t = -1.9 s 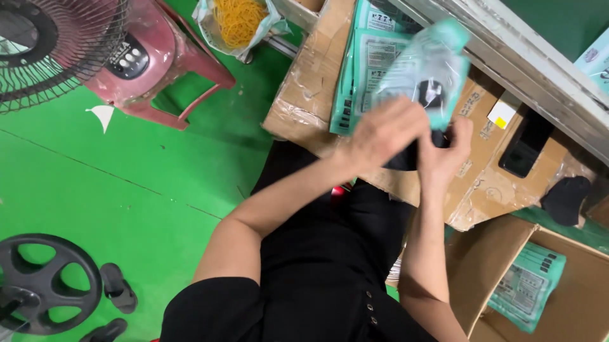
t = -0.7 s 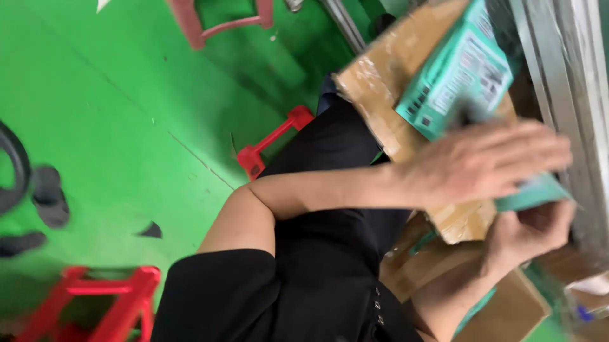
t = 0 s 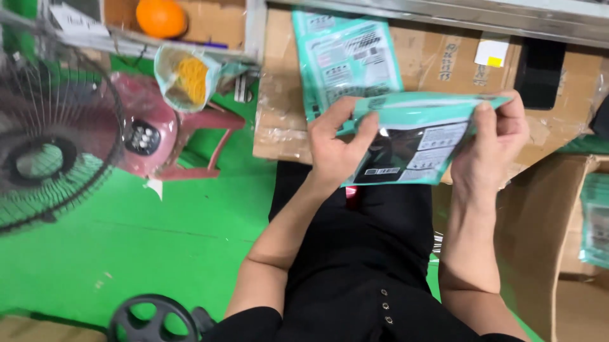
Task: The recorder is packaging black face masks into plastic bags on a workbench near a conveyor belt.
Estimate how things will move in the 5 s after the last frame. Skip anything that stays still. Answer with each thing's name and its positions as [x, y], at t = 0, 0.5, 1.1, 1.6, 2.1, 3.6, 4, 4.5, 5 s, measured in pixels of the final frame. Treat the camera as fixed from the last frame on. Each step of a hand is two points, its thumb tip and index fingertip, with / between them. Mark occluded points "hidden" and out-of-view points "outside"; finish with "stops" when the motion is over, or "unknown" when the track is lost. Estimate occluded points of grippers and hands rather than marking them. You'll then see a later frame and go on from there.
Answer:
teal plastic mask bag: [419, 138] [419, 136] [425, 134] outside outside outside outside hidden hidden
teal plastic mask bag: [352, 65] [352, 65] [352, 65] [352, 65] [352, 65] [352, 65] [352, 65] [344, 81] [352, 76]
stack of black face masks: hidden hidden hidden outside [526, 126] [459, 153] [449, 154] [458, 130] [387, 128]
left hand: [372, 116]/[368, 110] [393, 121]/[394, 112] [414, 129]/[408, 124] outside [490, 98]/[523, 89] [445, 168]/[459, 113] [433, 165]/[438, 124] [356, 128]/[366, 113] [367, 112]/[374, 102]
right hand: [475, 107]/[477, 112] [445, 123]/[446, 125] [437, 136]/[434, 123] outside [501, 99]/[547, 53] [443, 164]/[507, 119] [452, 165]/[452, 149] [475, 144]/[497, 124] [401, 121]/[402, 109]

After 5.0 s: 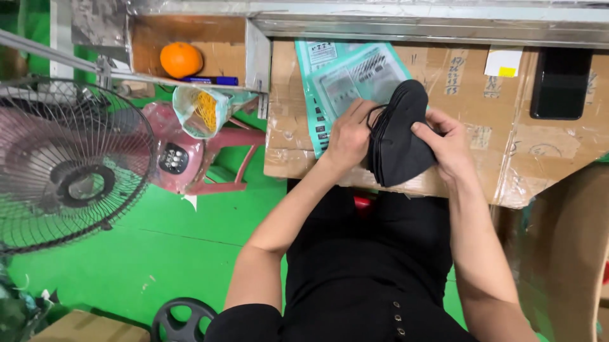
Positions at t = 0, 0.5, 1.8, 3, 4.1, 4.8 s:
teal plastic mask bag: [362, 85] [410, 70] [458, 122] outside hidden hidden
stack of black face masks: [400, 135] [424, 123] [441, 131] outside hidden hidden
teal plastic mask bag: hidden [379, 94] [379, 94] [379, 94] [379, 94] [377, 113]
stack of black face masks: hidden hidden outside outside [491, 140] [498, 135]
left hand: [375, 120]/[381, 110] [379, 120]/[359, 99] [401, 128]/[405, 114] outside [458, 169]/[460, 104] [382, 160]/[396, 141]
right hand: [413, 128]/[415, 115] [432, 117]/[442, 103] [499, 121]/[531, 94] outside [462, 159]/[527, 114] [513, 144]/[527, 124]

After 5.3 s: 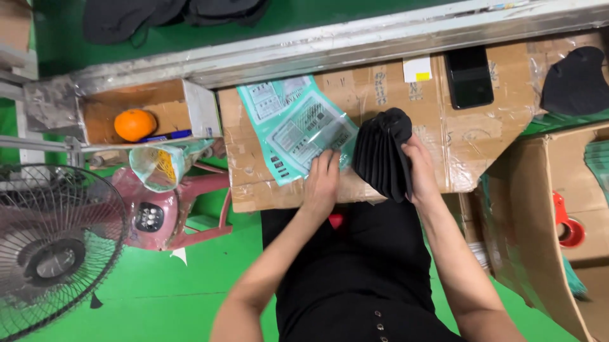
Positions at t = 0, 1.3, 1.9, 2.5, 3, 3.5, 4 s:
teal plastic mask bag: [312, 133] [365, 80] [357, 108] outside outside [411, 243] hidden
stack of black face masks: [383, 154] [390, 137] [374, 96] [373, 225] [366, 252] [381, 203] hidden
left hand: [335, 174]/[339, 155] [330, 143]/[313, 125] [358, 149]/[355, 143] [354, 212]/[350, 203] [332, 206]/[332, 202] [370, 173]/[368, 170] outside
right hand: [402, 147]/[391, 127] [398, 124]/[408, 125] [378, 145]/[376, 144] [391, 195]/[399, 184] [434, 175]/[437, 170] [408, 159]/[413, 152] [435, 18]/outside

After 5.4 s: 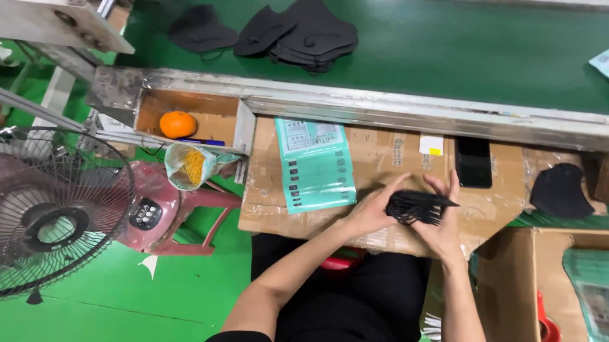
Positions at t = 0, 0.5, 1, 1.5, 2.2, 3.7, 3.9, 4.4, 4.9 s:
teal plastic mask bag: [316, 163] [316, 163] [316, 163] [316, 163] [317, 161] [374, 149] [359, 155] [355, 148] [317, 175]
stack of black face masks: [417, 207] [422, 207] [424, 205] [415, 193] [391, 169] [385, 190] [378, 192] [375, 145] [337, 197]
left hand: [406, 221]/[407, 170] [409, 225]/[408, 168] [407, 225]/[406, 175] [401, 208]/[394, 171] [315, 156]/[320, 153] [358, 195]/[344, 173] [364, 201]/[347, 191] [370, 208]/[373, 198] [345, 193]/[342, 171]
right hand: [403, 218]/[455, 172] [409, 216]/[471, 177] [412, 215]/[461, 176] [423, 205]/[431, 191] [409, 169]/[415, 155] [390, 181]/[398, 177] [383, 183]/[402, 171] [377, 185]/[375, 185] [371, 201]/[379, 188]

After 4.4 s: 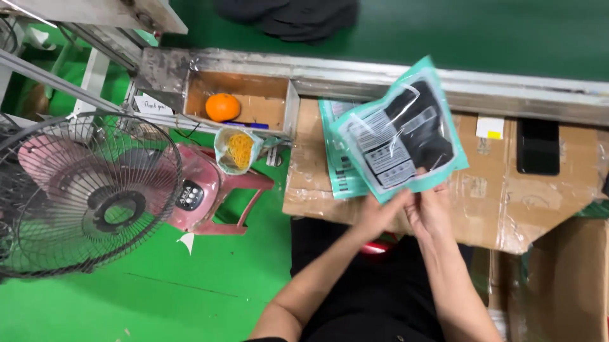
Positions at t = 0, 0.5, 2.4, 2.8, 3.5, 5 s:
teal plastic mask bag: [400, 133] [367, 166] outside outside hidden hidden
stack of black face masks: [419, 128] [383, 189] hidden hidden hidden hidden
teal plastic mask bag: [343, 147] [343, 147] [343, 147] [343, 147] [343, 147] [380, 122]
stack of black face masks: [304, 17] [304, 17] [356, 8] outside [463, 174] [395, 180]
left hand: [408, 196]/[411, 184] [395, 186]/[393, 163] [297, 16]/outside [365, 11]/outside [441, 203]/[438, 142] [382, 153]/[384, 147]
right hand: [417, 171]/[415, 171] [415, 191]/[426, 177] [553, 98]/[575, 74] [488, 153]/[499, 136] [451, 190]/[499, 145] [407, 174]/[416, 171]

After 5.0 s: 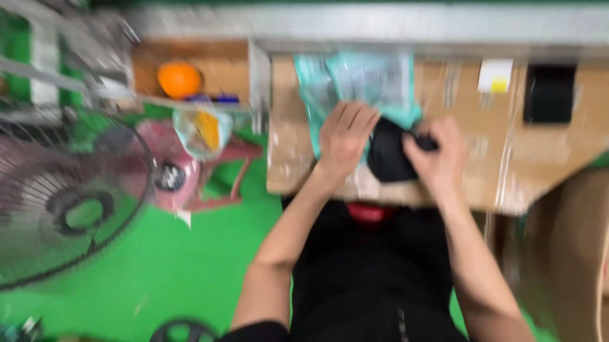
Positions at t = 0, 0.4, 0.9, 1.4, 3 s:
teal plastic mask bag: [371, 87] [386, 106] [359, 97] [402, 133] outside
stack of black face masks: [395, 150] [409, 159] [382, 123] [397, 140] outside
left hand: [377, 125]/[378, 119] [368, 152]/[350, 133] [371, 145]/[364, 136] [397, 184]/[394, 166] outside
right hand: [408, 141]/[418, 138] [425, 143]/[434, 136] [405, 154]/[398, 145] [425, 158]/[437, 139] outside

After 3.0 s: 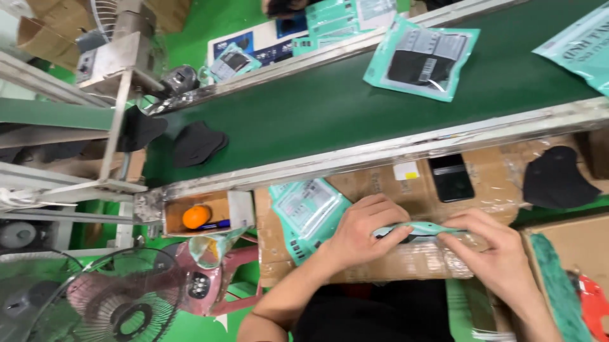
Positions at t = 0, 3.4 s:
left hand: [407, 227]/[404, 222] [503, 110]/[520, 66]
right hand: [441, 239]/[443, 227] outside

